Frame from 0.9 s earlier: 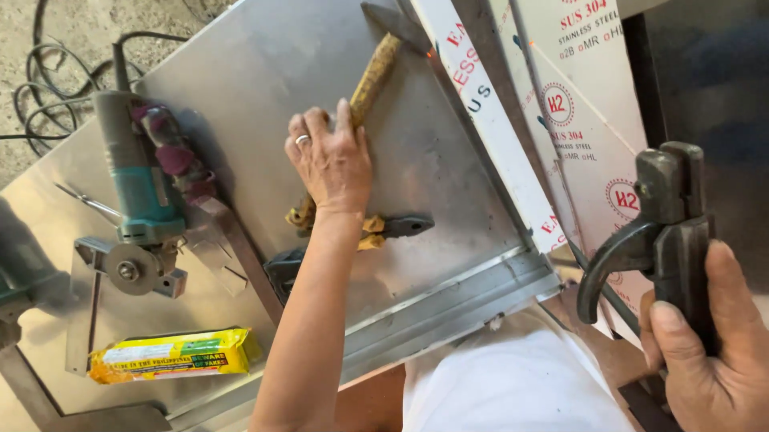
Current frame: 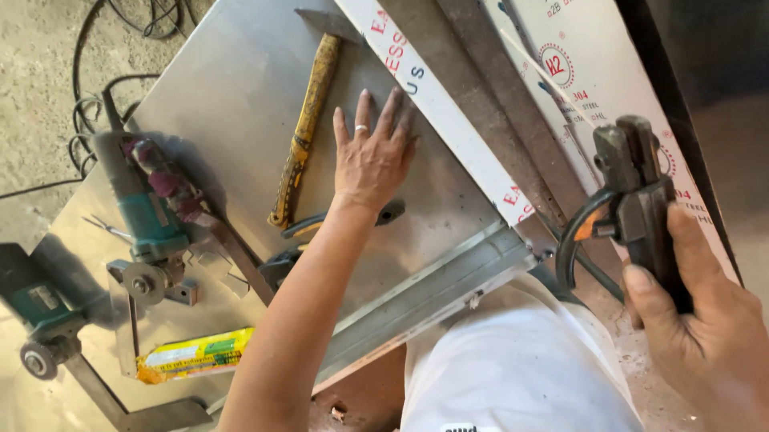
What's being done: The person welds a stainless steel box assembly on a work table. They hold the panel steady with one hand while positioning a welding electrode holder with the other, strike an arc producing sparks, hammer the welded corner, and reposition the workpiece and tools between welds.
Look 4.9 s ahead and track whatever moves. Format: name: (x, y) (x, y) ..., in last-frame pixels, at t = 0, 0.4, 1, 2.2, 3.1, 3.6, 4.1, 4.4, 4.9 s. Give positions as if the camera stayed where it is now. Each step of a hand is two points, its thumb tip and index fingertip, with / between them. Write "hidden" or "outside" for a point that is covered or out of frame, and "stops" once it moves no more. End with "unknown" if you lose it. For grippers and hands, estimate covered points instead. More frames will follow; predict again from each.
hammer with worn yellow handle: (308, 120) (308, 120) (308, 120) (308, 114) (417, 268) (416, 261) (427, 252) (408, 287) (351, 266)
black welding electrode holder: (643, 216) (686, 231) (736, 266) (690, 215) (682, 246) (666, 246) (665, 236) (652, 249) (659, 247)
left hand: (415, 145)/(413, 103) (452, 205)/(456, 165) (481, 231)/(492, 211) (322, 120)/(294, 113) (424, 270)/(421, 258) (428, 267)/(415, 260) (427, 268)/(419, 264) (435, 285)/(416, 284) (366, 261)/(352, 244)
right hand: (631, 275)/(642, 217) (661, 288)/(700, 228) (693, 314)/outside (650, 257)/(657, 237) (644, 280)/(648, 268) (628, 283)/(632, 264) (619, 281)/(623, 269) (617, 287)/(621, 267) (622, 283)/(621, 272)

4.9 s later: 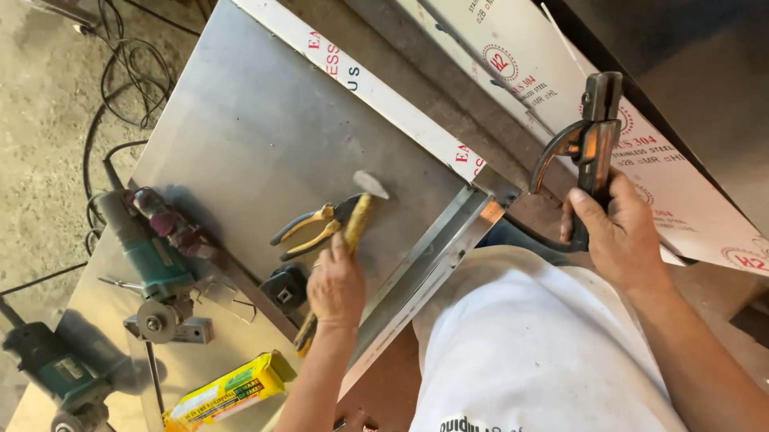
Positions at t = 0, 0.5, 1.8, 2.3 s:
black welding electrode holder: (596, 154) (600, 145) (570, 130) (418, 94)
left hand: (355, 251)/(338, 238) (434, 204)/(456, 172) (444, 202)/(443, 184) (433, 112)/(440, 118)
right hand: (576, 195)/(575, 188) (580, 189)/(581, 173) (561, 169)/(563, 153) (469, 125)/(437, 85)

